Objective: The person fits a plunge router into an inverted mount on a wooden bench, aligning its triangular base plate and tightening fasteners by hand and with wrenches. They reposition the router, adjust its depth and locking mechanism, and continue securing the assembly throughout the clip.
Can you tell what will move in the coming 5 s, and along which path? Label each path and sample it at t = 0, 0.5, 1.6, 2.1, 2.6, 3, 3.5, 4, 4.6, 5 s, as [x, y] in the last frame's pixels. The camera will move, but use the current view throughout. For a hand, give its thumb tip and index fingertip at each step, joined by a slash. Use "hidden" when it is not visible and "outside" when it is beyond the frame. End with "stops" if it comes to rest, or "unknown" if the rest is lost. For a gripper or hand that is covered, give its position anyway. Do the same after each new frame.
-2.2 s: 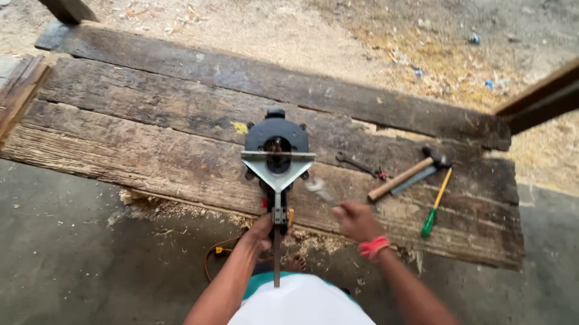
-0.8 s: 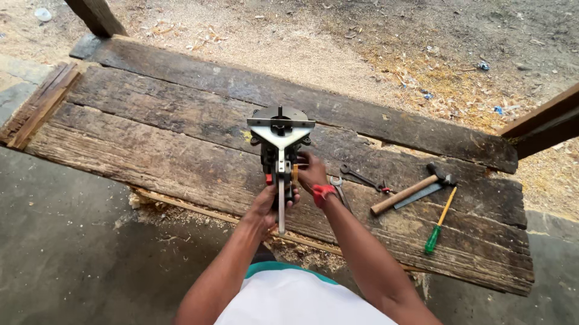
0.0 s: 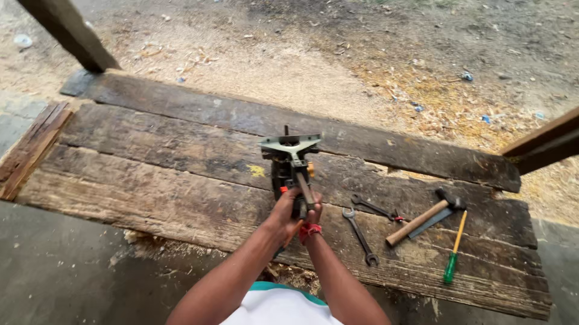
black and yellow plunge router with metal guide: [289, 167] [285, 167] [284, 170] [292, 168] [301, 173] [305, 174] [306, 172] [306, 188] [272, 199] [253, 184]
left hand: [303, 185]/[311, 193] [302, 187]/[309, 191] [300, 190]/[307, 196] [300, 185]/[313, 193] [306, 190]/[317, 200] [311, 195]/[320, 206] [312, 188]/[320, 200] [275, 208]/[278, 209] [218, 219]/[225, 221] [198, 190]/[204, 200]
right hand: [306, 187]/[295, 188] [317, 188]/[301, 186] [312, 188]/[300, 183] [313, 186]/[305, 188] [317, 191]/[310, 192] [318, 192]/[310, 196] [309, 197]/[315, 197] [344, 179]/[337, 181] [304, 184]/[301, 159] [279, 175]/[280, 164]

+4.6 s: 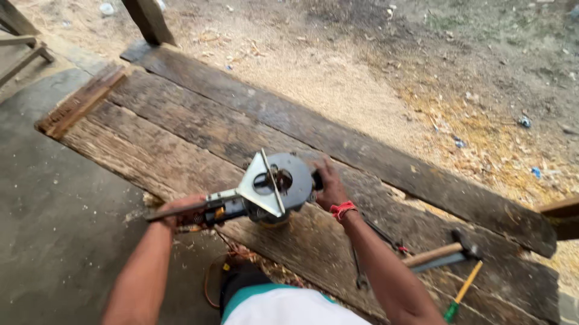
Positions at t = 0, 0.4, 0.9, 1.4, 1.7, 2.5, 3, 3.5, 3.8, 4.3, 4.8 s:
black and yellow plunge router with metal guide: [271, 191] [260, 173] [273, 210] [283, 222] [284, 219] [289, 207] [295, 194] [293, 209] [292, 211] stops
left hand: [215, 196]/[222, 200] [206, 166]/[209, 177] [235, 187]/[227, 199] [252, 220]/[248, 225] [259, 225]/[264, 228] [265, 222]/[267, 221] [275, 213]/[272, 206] [273, 230]/[273, 225] [268, 234]/[269, 226] [272, 236]/[260, 226] [260, 229]/[268, 225]
right hand: [307, 185]/[310, 160] [286, 170]/[289, 161] [306, 216]/[309, 209] [314, 220]/[316, 213] [316, 220]/[318, 212] [322, 214]/[320, 209] [329, 205]/[330, 199] [330, 221]/[329, 211] [329, 222]/[327, 213] [329, 225]/[327, 215] [330, 231]/[327, 222]

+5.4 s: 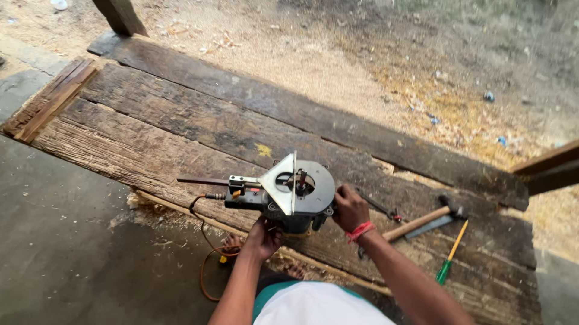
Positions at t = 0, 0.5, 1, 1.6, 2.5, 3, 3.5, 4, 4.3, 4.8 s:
black and yellow plunge router with metal guide: [297, 196] [294, 198] [294, 200] [302, 208] [326, 179] [323, 178] [324, 176] [332, 171] [333, 165] [334, 166]
left hand: [267, 211]/[276, 222] [268, 211]/[276, 223] [270, 215]/[272, 227] [278, 263]/[259, 263] [344, 232]/[338, 239] [294, 133]/[288, 135] [325, 140]/[317, 144] [325, 131]/[318, 131] [321, 127]/[312, 130] [324, 127]/[313, 131]
right hand: [336, 207]/[334, 198] [333, 211]/[332, 202] [334, 206]/[331, 198] [322, 174]/[318, 164] [342, 215]/[324, 222] [345, 255]/[343, 258] [303, 219]/[315, 214] [325, 195]/[326, 184] [338, 184]/[337, 177] [344, 178]/[346, 170]

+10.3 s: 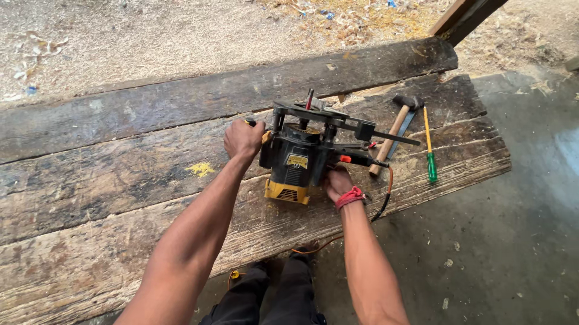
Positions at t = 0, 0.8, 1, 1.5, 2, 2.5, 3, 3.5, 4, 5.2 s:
black and yellow plunge router with metal guide: [297, 153] [296, 153] [295, 153] [297, 154] [297, 155] [297, 164] [300, 192] [299, 191] [327, 207] [310, 202]
left hand: [261, 122]/[255, 135] [258, 124]/[252, 138] [258, 123]/[250, 137] [258, 124]/[250, 136] [259, 124]/[251, 136] [248, 151]/[240, 152] [247, 179]/[241, 176] [257, 179]/[251, 189] [249, 199]/[257, 206] [359, 245]/[355, 239]
right hand: [319, 166]/[316, 153] [318, 162]/[312, 152] [318, 164]/[313, 151] [317, 164]/[314, 151] [317, 163]/[312, 153] [322, 185]/[314, 173] [318, 238]/[315, 229] [436, 230]/[437, 203] [399, 263]/[400, 265] [356, 202]/[349, 204]

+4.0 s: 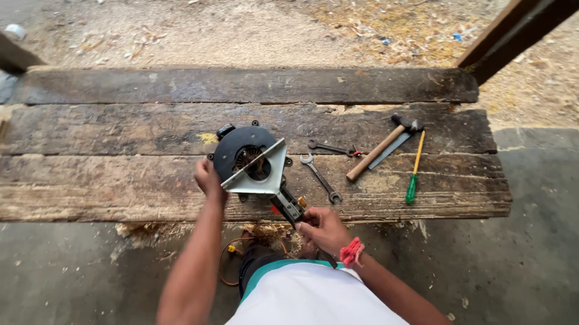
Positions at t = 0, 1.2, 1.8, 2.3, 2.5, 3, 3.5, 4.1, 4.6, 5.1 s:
left hand: [205, 148]/[212, 157] [285, 213]/[287, 210] stops
right hand: [300, 227]/[301, 229] [294, 179]/[288, 180] [293, 186]/[282, 177] [297, 186]/[286, 175] [294, 186]/[284, 182] [294, 187]/[283, 174] [293, 189]/[282, 178] [297, 182]/[289, 171] [296, 183]/[284, 171] [294, 181]/[287, 178]

